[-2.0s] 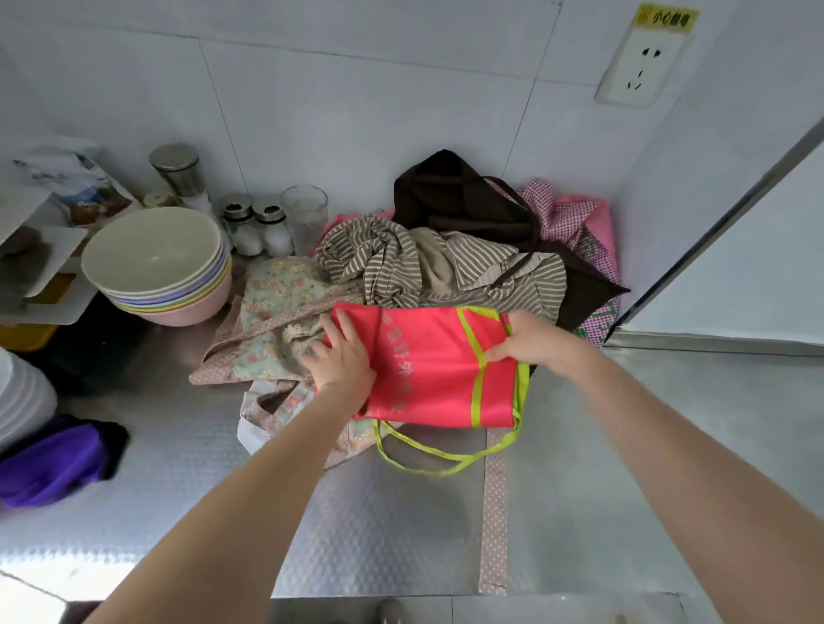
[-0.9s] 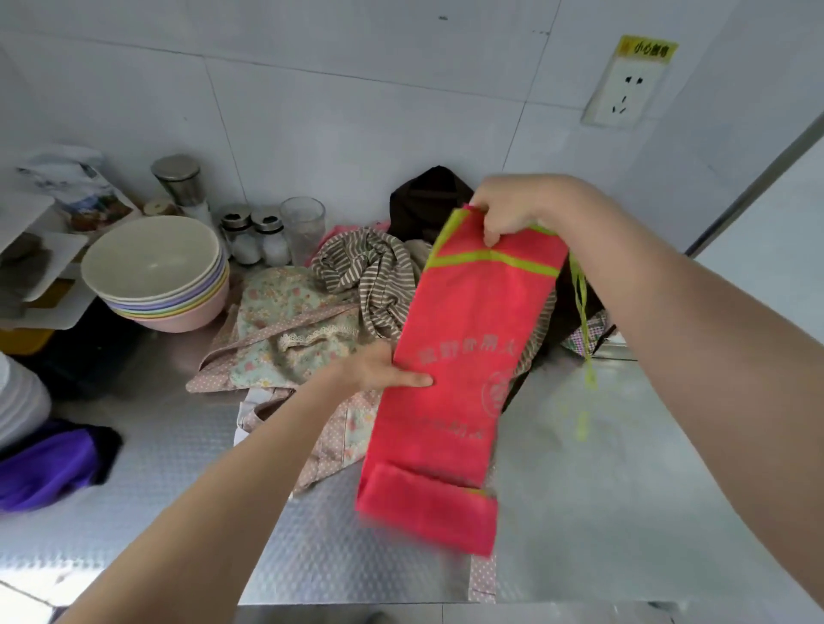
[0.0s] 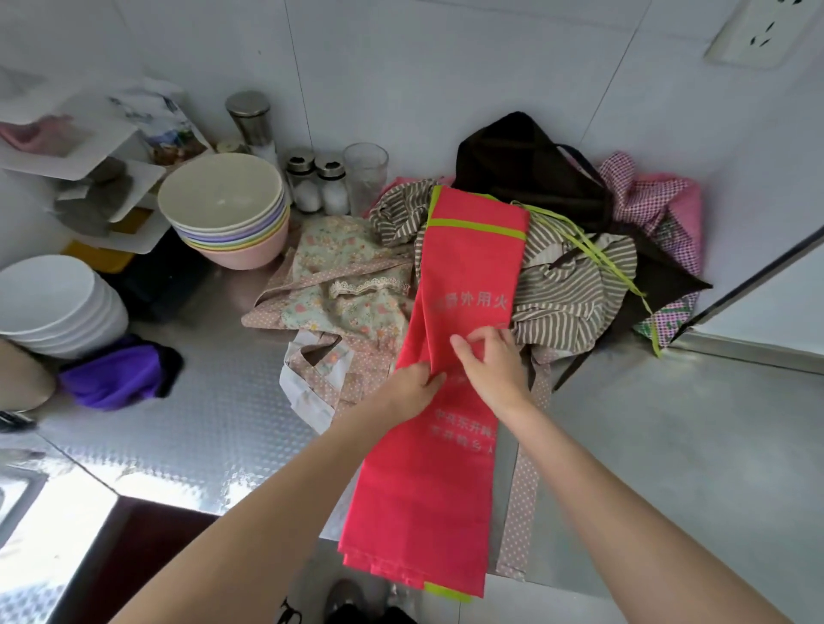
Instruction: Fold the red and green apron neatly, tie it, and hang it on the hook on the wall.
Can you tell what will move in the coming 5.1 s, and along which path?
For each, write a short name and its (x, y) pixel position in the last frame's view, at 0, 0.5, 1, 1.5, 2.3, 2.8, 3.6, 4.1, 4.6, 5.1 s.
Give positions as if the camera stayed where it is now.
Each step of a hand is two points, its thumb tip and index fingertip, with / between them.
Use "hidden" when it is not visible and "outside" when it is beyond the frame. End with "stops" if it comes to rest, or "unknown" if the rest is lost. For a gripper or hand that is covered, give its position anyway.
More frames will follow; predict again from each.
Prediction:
red apron with green trim: (447, 386) (446, 384) (453, 363) (457, 369) (462, 375) (469, 372) (469, 374) (460, 386) (460, 395) (461, 399)
left hand: (442, 370)/(434, 370) (413, 353)/(417, 349) (415, 339)/(420, 351) (417, 350)/(416, 352) (441, 332)/(450, 308) (440, 373)/(478, 328) (449, 375)/(471, 335) (411, 388)/(404, 374) (408, 443)/(398, 421) (409, 451)/(403, 437)
right hand: (451, 336)/(466, 341) (400, 307)/(404, 296) (444, 270)/(429, 278) (439, 284)/(438, 287) (438, 296)/(430, 263) (466, 306)/(501, 254) (457, 330)/(465, 300) (441, 374)/(461, 333) (433, 380)/(458, 336) (427, 452)/(442, 405)

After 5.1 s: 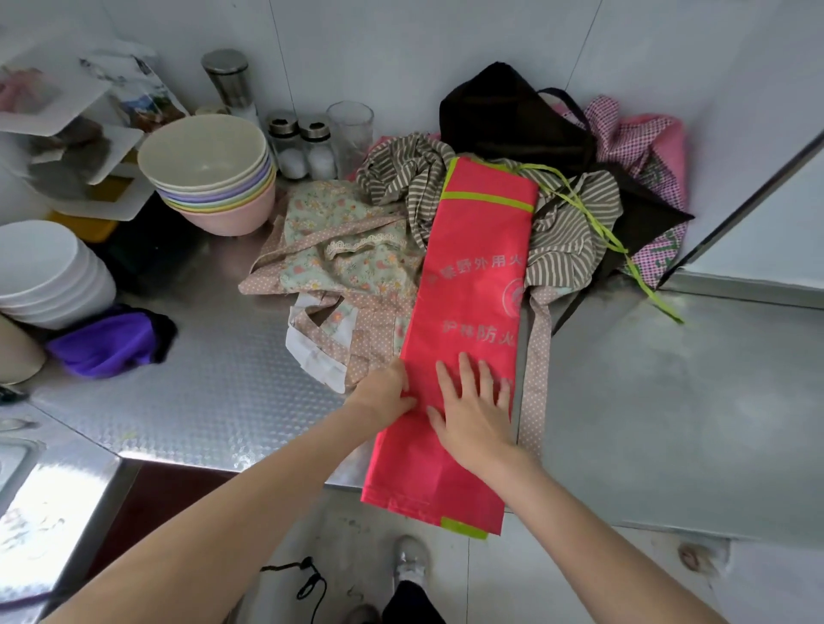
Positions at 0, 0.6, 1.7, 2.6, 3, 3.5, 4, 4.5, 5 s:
red apron with green trim: (461, 345) (459, 345) (463, 321) (469, 311) (468, 309) (472, 289) (472, 281) (472, 276) (475, 274)
left hand: (412, 399)/(405, 387) (377, 433)/(367, 451) (382, 423)/(377, 435) (400, 409)/(444, 385) (406, 443)/(427, 391) (398, 382)/(400, 369) (410, 357)/(402, 353) (405, 351)/(393, 323) (420, 376)/(434, 330)
right hand: (430, 398)/(442, 354) (401, 455)/(414, 403) (451, 436)/(477, 428) (483, 402)/(503, 392) (469, 435)/(480, 404) (494, 389)/(503, 405) (508, 351)/(508, 349) (508, 344)/(503, 336) (468, 383)/(472, 344)

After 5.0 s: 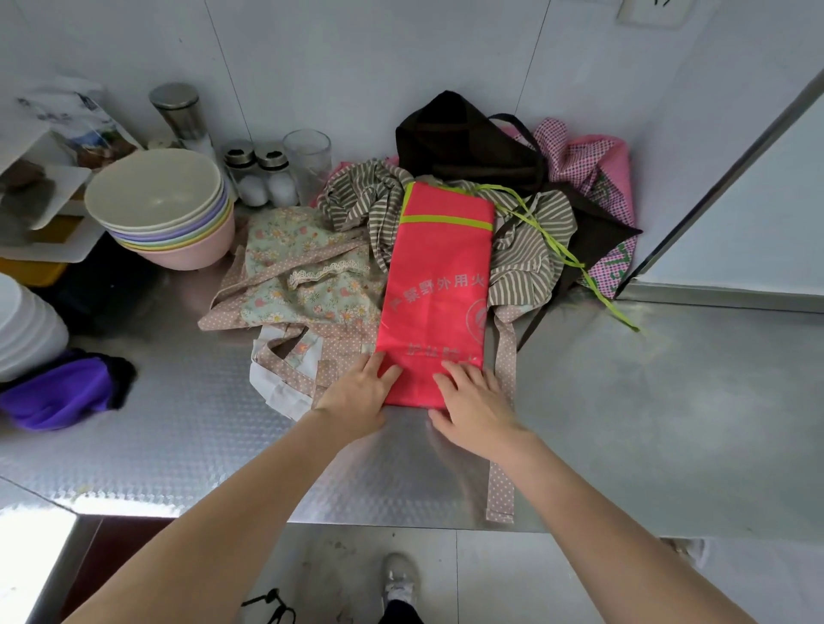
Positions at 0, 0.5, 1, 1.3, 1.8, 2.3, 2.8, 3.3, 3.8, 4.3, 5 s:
red apron with green trim: (436, 299) (433, 334) (428, 365) (425, 365) (425, 365) (424, 364) (432, 362) (431, 363) (432, 363) (429, 363) (438, 387)
left hand: (388, 403)/(401, 355) (360, 375)/(369, 369) (371, 435)/(355, 412) (365, 430)/(350, 421) (379, 424)/(394, 401) (370, 456)/(395, 397) (368, 399)/(360, 394) (366, 401)/(364, 398) (373, 388)/(367, 370) (374, 422)/(387, 371) (400, 377)/(388, 372)
right hand: (435, 407)/(438, 367) (461, 392)/(465, 405) (444, 395)/(454, 401) (445, 396)/(465, 402) (452, 387)/(475, 398) (435, 459)/(430, 395) (459, 395)/(462, 392) (472, 371)/(477, 404) (477, 387)/(484, 361) (457, 396)/(453, 383) (490, 358)/(497, 381)

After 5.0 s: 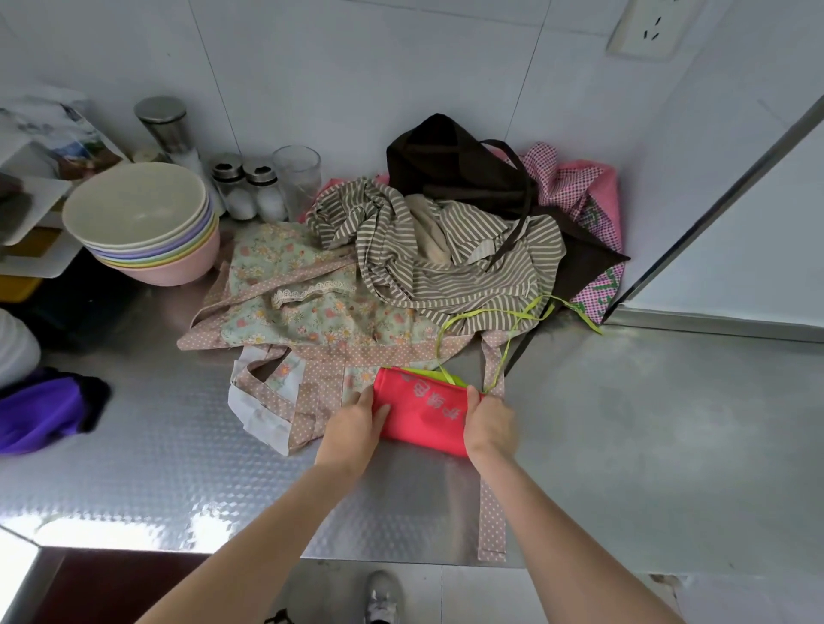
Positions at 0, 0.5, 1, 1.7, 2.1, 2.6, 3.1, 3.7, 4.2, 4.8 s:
red apron with green trim: (422, 412) (421, 412) (434, 439) (416, 326) (425, 263) (403, 394) (372, 405) (509, 195) (435, 275) (413, 486)
left hand: (384, 402)/(372, 395) (402, 377)/(392, 340) (425, 416)/(423, 388) (390, 309)/(383, 311) (411, 243)/(423, 260) (408, 353)/(406, 352) (374, 366)/(386, 361) (454, 208)/(488, 183) (402, 263)/(413, 266) (389, 459)/(384, 452)
right hand: (476, 384)/(483, 406) (472, 379)/(486, 394) (432, 383)/(448, 390) (470, 165)/(444, 223) (482, 342)/(472, 355) (440, 276)/(428, 321) (489, 255)/(467, 297) (528, 207)/(509, 195) (488, 274)/(455, 293) (419, 367)/(402, 382)

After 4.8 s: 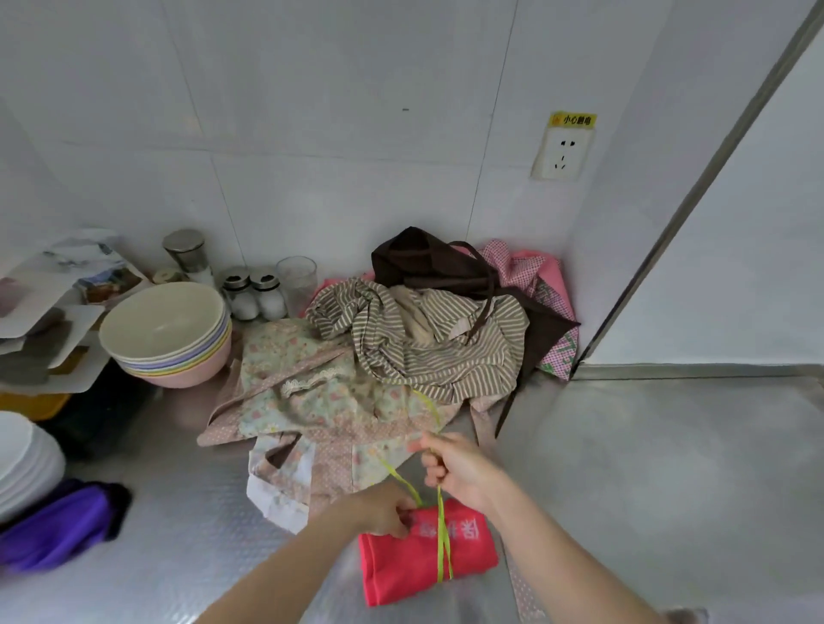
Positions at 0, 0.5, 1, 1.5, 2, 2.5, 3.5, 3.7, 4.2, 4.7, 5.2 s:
red apron with green trim: (427, 551) (436, 545) (436, 544) (436, 541) (437, 531) (439, 533) (423, 511) (414, 505) (426, 502) (419, 506) (417, 507)
left hand: (402, 529)/(398, 522) (424, 495)/(422, 491) (421, 467)/(431, 475) (424, 464)/(429, 472) (431, 473)/(440, 480) (436, 463)/(435, 474) (419, 421)/(422, 435) (422, 428)/(426, 439) (424, 429)/(425, 438) (413, 439)/(423, 445) (421, 409)/(426, 427)
right hand: (420, 438)/(408, 453) (429, 439)/(413, 435) (434, 460)/(436, 471) (436, 468)/(438, 473) (427, 441)/(423, 458) (417, 460)/(432, 467) (445, 438)/(445, 435) (421, 429)/(416, 433) (434, 429)/(445, 448) (414, 443)/(418, 445) (433, 440)/(432, 450)

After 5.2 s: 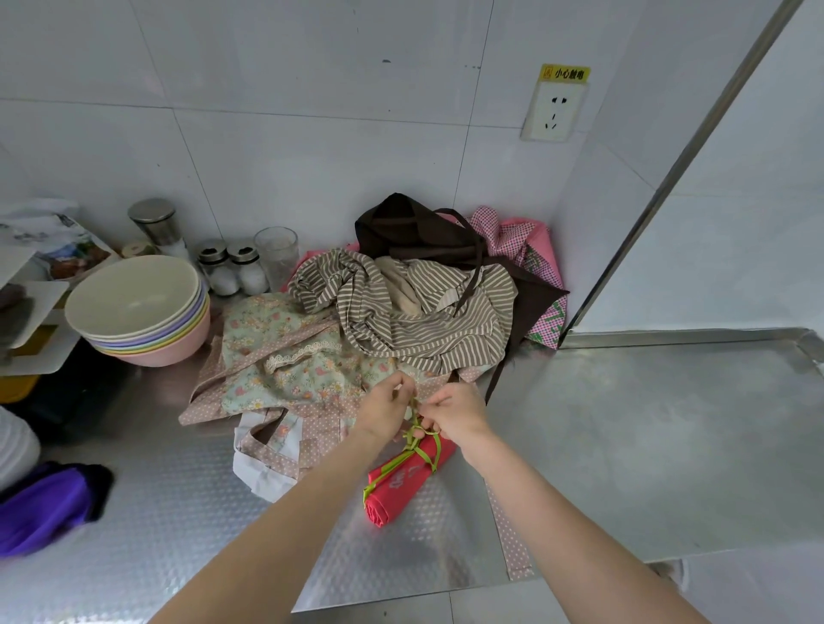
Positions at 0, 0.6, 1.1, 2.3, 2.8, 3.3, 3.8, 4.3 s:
red apron with green trim: (407, 476) (409, 467) (409, 467) (400, 463) (376, 469) (487, 431) outside outside
left hand: (409, 380)/(415, 397) (426, 413)/(431, 412) (415, 402)/(421, 413) (403, 391)/(405, 395) (418, 386)/(409, 388) (503, 386)/(492, 361) outside outside
right hand: (422, 410)/(421, 419) (431, 410)/(431, 401) (424, 395)/(414, 397) (414, 433)/(414, 423) (382, 421)/(395, 422) (466, 335)/(473, 353) outside outside

